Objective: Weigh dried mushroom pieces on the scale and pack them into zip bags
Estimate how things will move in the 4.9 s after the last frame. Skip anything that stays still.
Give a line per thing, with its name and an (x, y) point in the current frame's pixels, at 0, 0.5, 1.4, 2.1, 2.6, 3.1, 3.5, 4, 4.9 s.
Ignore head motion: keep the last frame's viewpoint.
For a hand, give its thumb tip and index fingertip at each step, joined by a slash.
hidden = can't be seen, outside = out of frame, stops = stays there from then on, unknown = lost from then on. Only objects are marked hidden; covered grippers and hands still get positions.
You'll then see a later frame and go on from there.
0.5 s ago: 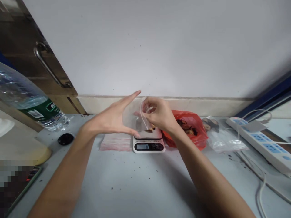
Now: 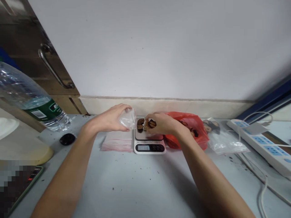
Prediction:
clear zip bag: (126, 120) (128, 127) (124, 123) (129, 123) (148, 131) (149, 125) (148, 126) (148, 122) (143, 117)
portion of dried mushroom pieces: (147, 124) (147, 125) (141, 125) (127, 131) (146, 141) (146, 133) (145, 134) (145, 130) (133, 121)
left hand: (129, 129)/(132, 110) (130, 137)/(136, 119) (130, 129)/(130, 115) (137, 117)/(140, 106) (145, 114)/(144, 113) (142, 108)/(139, 111) (142, 110)/(142, 115) (139, 104)/(137, 109) (138, 103)/(134, 111)
right hand: (149, 129)/(147, 125) (152, 130)/(146, 125) (144, 127)/(135, 123) (144, 118)/(145, 119) (150, 122)/(155, 121) (156, 116)/(160, 116) (150, 115)/(151, 113) (150, 110)/(157, 115) (166, 120)/(161, 108)

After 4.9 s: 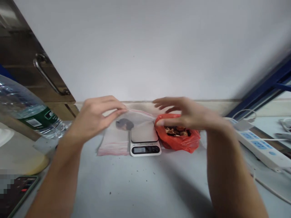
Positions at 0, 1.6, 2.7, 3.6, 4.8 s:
portion of dried mushroom pieces: hidden (171, 126) (150, 115) (146, 132) (146, 132)
left hand: (129, 109)/(126, 116) (167, 137)/(169, 139) (130, 131)/(131, 123) (123, 134)/(125, 127) (115, 129)/(120, 130)
right hand: (157, 123)/(153, 111) (171, 134)/(167, 127) (148, 122)/(142, 122) (142, 117)/(144, 122) (156, 117)/(159, 121)

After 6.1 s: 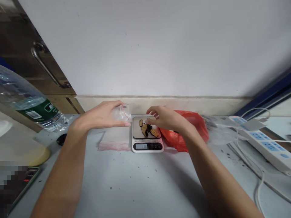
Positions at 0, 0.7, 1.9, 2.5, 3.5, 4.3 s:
clear zip bag: (121, 116) (125, 124) (122, 124) (126, 121) (149, 120) (145, 124)
portion of dried mushroom pieces: (148, 128) (148, 121) (112, 134) (123, 129) (150, 130) (143, 129)
left hand: (131, 124)/(127, 108) (137, 133)/(133, 120) (136, 126)/(132, 117) (138, 120)/(138, 106) (139, 106)/(136, 108) (141, 109)/(143, 116)
right hand: (145, 120)/(145, 115) (146, 125)/(143, 122) (144, 122)/(137, 123) (141, 120)/(138, 121) (146, 108)/(162, 109) (143, 111)/(146, 115)

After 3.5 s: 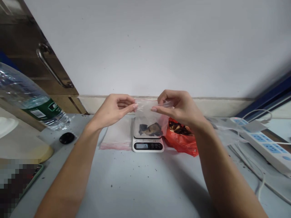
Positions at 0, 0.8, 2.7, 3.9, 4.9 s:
clear zip bag: (150, 120) (145, 124) hidden hidden hidden
portion of dried mushroom pieces: (151, 130) (144, 129) hidden hidden hidden
red plastic bag of dried mushrooms: (183, 134) (183, 134) (183, 134) (189, 136) (187, 135)
left hand: (140, 107)/(137, 108) (142, 109)/(144, 116) (169, 139)/(176, 135) (164, 141)/(170, 144) (175, 148)/(176, 140)
right hand: (147, 109)/(162, 109) (144, 111)/(147, 115) (188, 126)/(192, 129) (202, 148)/(213, 149) (188, 130)/(176, 126)

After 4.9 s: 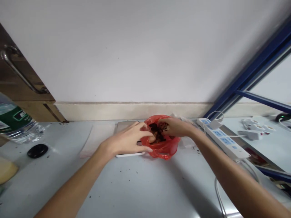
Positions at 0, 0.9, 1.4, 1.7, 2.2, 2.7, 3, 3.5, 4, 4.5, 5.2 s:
portion of dried mushroom pieces: (162, 127) (121, 124) (122, 128) (127, 131) stops
round pale mushroom piece: hidden hidden (123, 177) (123, 177) (123, 177) (123, 177) (128, 178) (129, 129) (147, 125) hidden hidden
left hand: (152, 149)/(154, 142) (112, 136)/(115, 126) (114, 138)/(118, 127) (117, 140)/(121, 132) (123, 140)/(124, 140) (125, 160)/(128, 152) (118, 187)/(132, 173) (130, 136)/(133, 129) (136, 133)/(134, 119) (132, 129)/(131, 128) (105, 144)/(107, 137)
right hand: (165, 132)/(156, 130) (128, 131)/(121, 126) (124, 123)/(122, 123) (126, 119)/(122, 122) (150, 127)/(151, 130) (157, 132)/(154, 133) (155, 125)/(151, 123) (145, 122)/(150, 124) (148, 129)/(152, 122) (157, 136)/(158, 135) (144, 126)/(139, 126)

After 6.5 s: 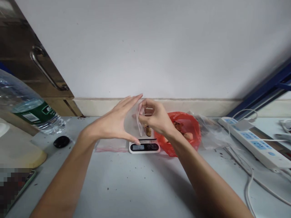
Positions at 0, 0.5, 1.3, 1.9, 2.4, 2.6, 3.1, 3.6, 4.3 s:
clear zip bag: (133, 120) (117, 122) (120, 126) (127, 128) (115, 127) (115, 129) (121, 131) (120, 125) (136, 126)
portion of dried mushroom pieces: (147, 130) (147, 130) (143, 127) (136, 127) (137, 127) (137, 128) (137, 127) (114, 134) (130, 134)
left hand: (142, 144)/(142, 96) (121, 127)/(120, 110) (125, 136)/(127, 117) (136, 139)/(135, 125) (124, 131)/(124, 119) (124, 133)/(123, 121) (130, 139)/(129, 130) (131, 126)/(134, 109) (136, 110)/(135, 117)
right hand: (137, 117)/(141, 113) (161, 123)/(160, 121) (151, 132)/(142, 128) (139, 124)/(134, 124) (137, 136)/(132, 121) (141, 131)/(134, 128) (142, 127)/(141, 129) (139, 122)/(133, 120) (136, 114)/(143, 113)

